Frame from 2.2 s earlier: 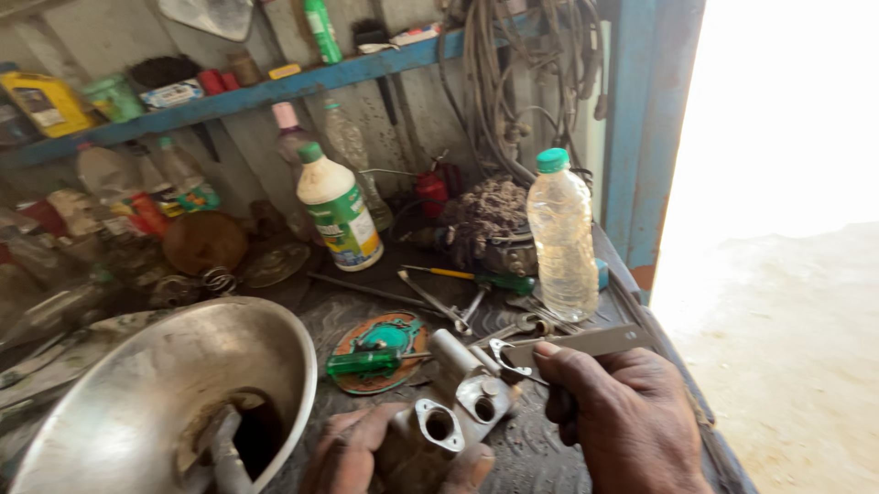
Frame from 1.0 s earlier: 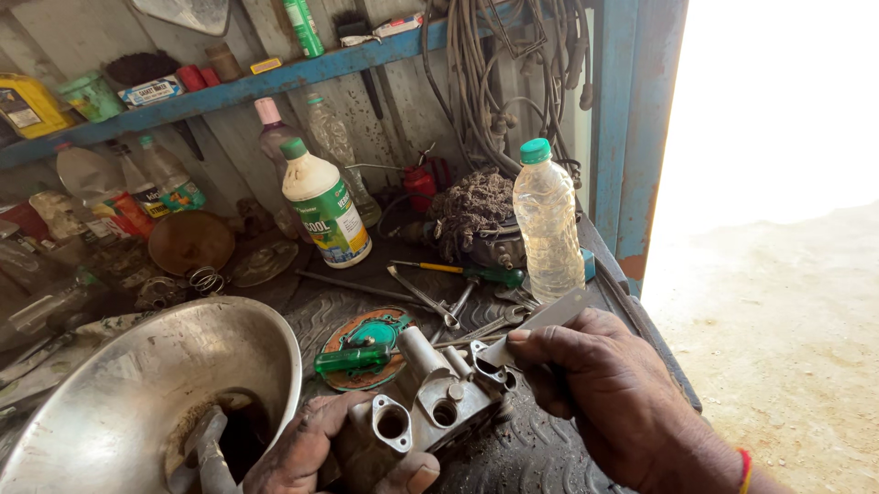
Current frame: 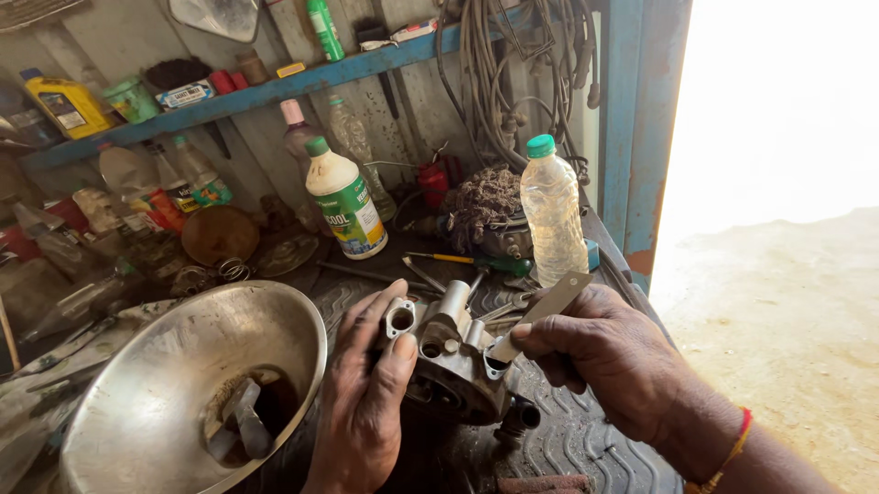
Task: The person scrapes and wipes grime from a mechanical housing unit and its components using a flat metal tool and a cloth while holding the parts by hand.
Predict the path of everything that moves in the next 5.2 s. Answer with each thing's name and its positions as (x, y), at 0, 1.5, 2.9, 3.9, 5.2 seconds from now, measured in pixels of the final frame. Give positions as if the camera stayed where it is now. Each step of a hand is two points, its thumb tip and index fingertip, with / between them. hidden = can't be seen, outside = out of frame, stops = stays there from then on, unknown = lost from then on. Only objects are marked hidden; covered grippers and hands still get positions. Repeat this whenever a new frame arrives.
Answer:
flat metal scraper blade: (541, 316) (534, 336) (534, 349) (618, 320) (655, 312)
left hand: (401, 337)/(398, 288) (449, 294)/(482, 275) (462, 288)/(481, 278) (422, 288)/(419, 282) (396, 275)/(420, 289)
right hand: (524, 324)/(526, 339) (508, 358)/(512, 360) (509, 369)/(511, 371) (590, 316)/(581, 332) (614, 308)/(610, 317)

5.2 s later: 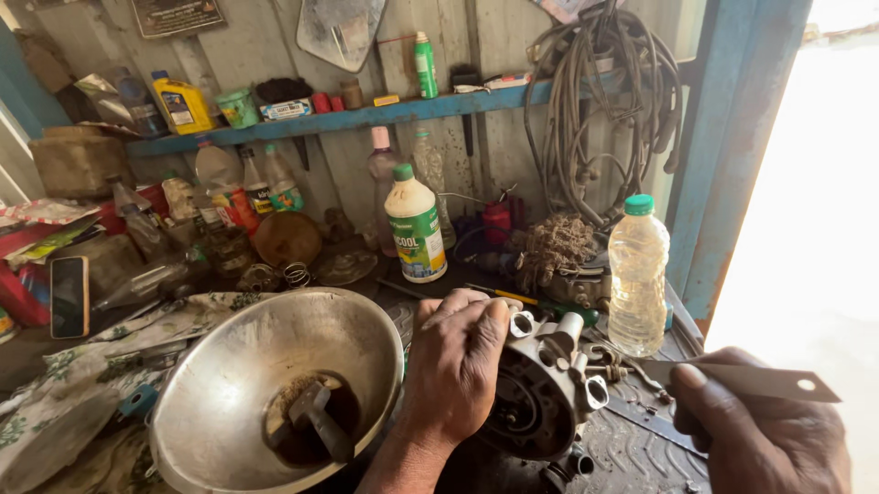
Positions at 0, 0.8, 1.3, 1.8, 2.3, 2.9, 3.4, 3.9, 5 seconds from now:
flat metal scraper blade: (739, 380) (613, 336) (595, 378) (590, 378) (591, 366) (590, 331) (595, 320) (598, 319) (558, 307)
left hand: (500, 304)/(511, 320) (510, 309)/(512, 308) (508, 308)/(512, 304) (511, 309)/(516, 304) (512, 310)/(517, 304) (517, 311)/(518, 305) (522, 312)/(521, 305) (523, 314)/(524, 309) (517, 306)/(542, 304)
right hand: (696, 370)/(687, 377) (565, 335)/(571, 327) (555, 357)/(559, 339) (546, 359)/(555, 339) (556, 351)/(565, 334) (556, 330)/(563, 329) (564, 330)/(559, 332) (555, 335)/(555, 347) (543, 335)/(542, 335)

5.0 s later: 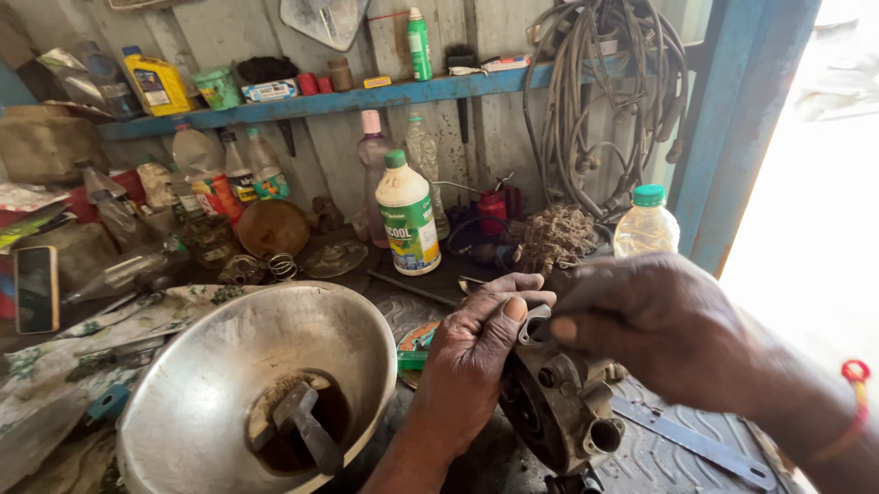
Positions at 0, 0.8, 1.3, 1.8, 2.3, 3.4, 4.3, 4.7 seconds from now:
round cast metal housing with ports: (556, 391) (626, 383) (593, 378) (626, 385) (623, 389) (596, 387) (582, 379) (582, 381)
flat metal scraper blade: (563, 305) (685, 308) (727, 311) (723, 327) (703, 332) (689, 338) (694, 328) (690, 337)
left hand: (519, 305)/(546, 302) (710, 480)/(555, 294) (597, 419)/(548, 297) (633, 438)/(579, 284) (630, 440)/(572, 293) (607, 435)/(593, 354) (587, 425)/(589, 341) (591, 425)/(592, 338)
right hand: (547, 336)/(545, 335) (661, 324)/(633, 323) (684, 326)/(666, 328) (680, 346)/(672, 343) (661, 348)/(651, 347) (658, 355)/(647, 358) (662, 358)/(670, 323) (642, 360)/(652, 351)

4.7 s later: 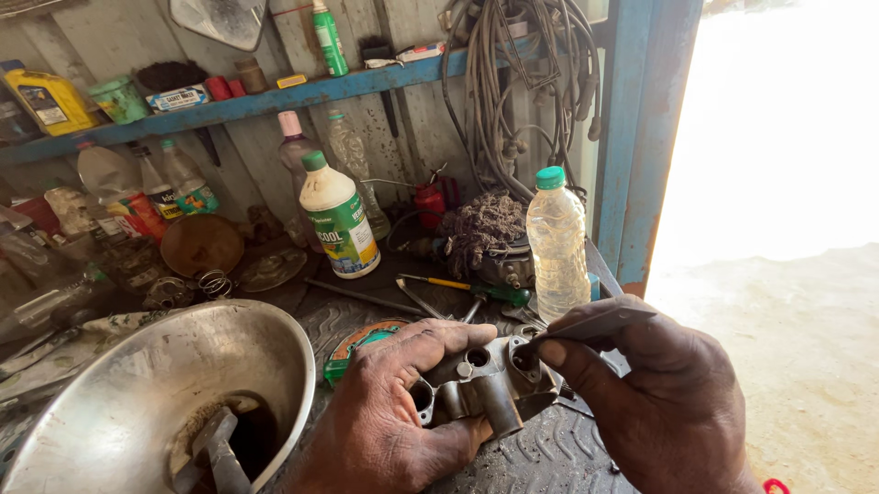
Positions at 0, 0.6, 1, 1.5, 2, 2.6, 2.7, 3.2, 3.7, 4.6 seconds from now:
round cast metal housing with ports: (483, 384) (486, 388) (479, 386) (484, 386) (505, 378) (508, 363) (501, 360) (508, 355) (510, 361) (519, 357)
flat metal scraper blade: (591, 324) (586, 332) (575, 334) (585, 337) (584, 334) (621, 309) (617, 314) (601, 313) (595, 316) (593, 313)
left hand: (492, 431)/(494, 338) (473, 438)/(495, 349) (465, 438)/(498, 354) (464, 444)/(485, 362) (499, 388)/(500, 297) (562, 419)/(483, 283) (555, 405)/(474, 282) (565, 406)/(480, 280) (566, 415)/(483, 281) (603, 417)/(495, 296)
right hand: (548, 353)/(556, 343) (547, 354)/(551, 343) (543, 366)/(545, 356) (557, 381)/(551, 362) (554, 377)/(563, 369) (586, 335)/(588, 317) (584, 333)/(587, 325) (566, 341)/(574, 317) (557, 344)/(577, 332) (577, 335)/(582, 326)

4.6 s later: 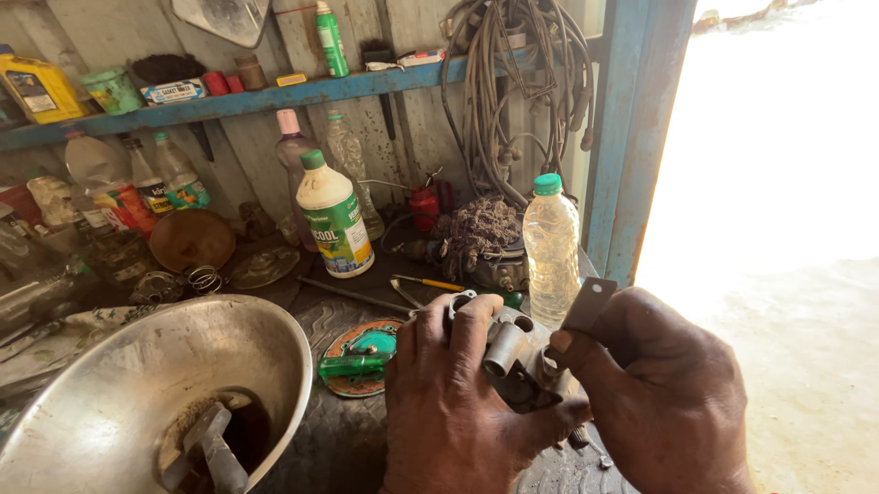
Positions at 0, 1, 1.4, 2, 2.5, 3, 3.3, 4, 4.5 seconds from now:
round cast metal housing with ports: (511, 357) (514, 364) (515, 366) (498, 380) (512, 381) (513, 392) (491, 367) (468, 356) (428, 377)
flat metal scraper blade: (581, 316) (568, 327) (590, 295) (576, 376) (564, 354) (563, 348) (633, 338) (635, 386) (610, 379)
left hand: (591, 414)/(488, 297) (581, 427)/(485, 306) (578, 420)/(481, 303) (523, 423)/(486, 311) (532, 435)/(503, 318) (540, 442)/(512, 325) (531, 419)/(485, 310) (518, 418)/(499, 332) (352, 341)/(390, 287)
right hand: (566, 336)/(571, 328) (557, 366)/(547, 342) (580, 325)/(574, 303) (580, 389)/(582, 373) (547, 383)/(557, 375) (554, 366)/(583, 369) (607, 350)/(597, 338) (580, 389)/(580, 364) (598, 394)/(599, 360)

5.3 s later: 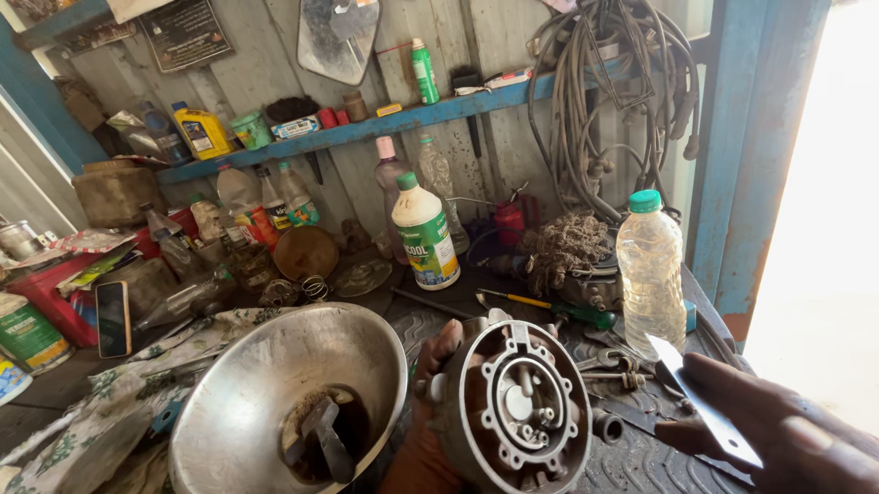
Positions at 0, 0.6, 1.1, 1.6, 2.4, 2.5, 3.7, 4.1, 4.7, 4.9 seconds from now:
round cast metal housing with ports: (515, 405) (491, 411) (583, 424) (584, 433) (579, 415) (581, 415) (605, 435) stops
flat metal scraper blade: (703, 401) (673, 469) outside (667, 485) (702, 411) (710, 411) (678, 448) (680, 474) (682, 451) (684, 486)
left hand: (437, 383)/(490, 319) (469, 390)/(515, 316) outside/(601, 378) outside/(607, 380) outside/(564, 355) outside/(573, 353) (658, 493)/(592, 356) (657, 483)/(592, 350) stops
right hand: (771, 404)/(705, 366) (724, 430)/(708, 389) outside (664, 482)/(665, 472) (723, 440)/(716, 425) (730, 432)/(723, 418) (681, 449)/(680, 442) (677, 453)/(671, 444) (683, 460)/(682, 451) (675, 466)/(675, 454)

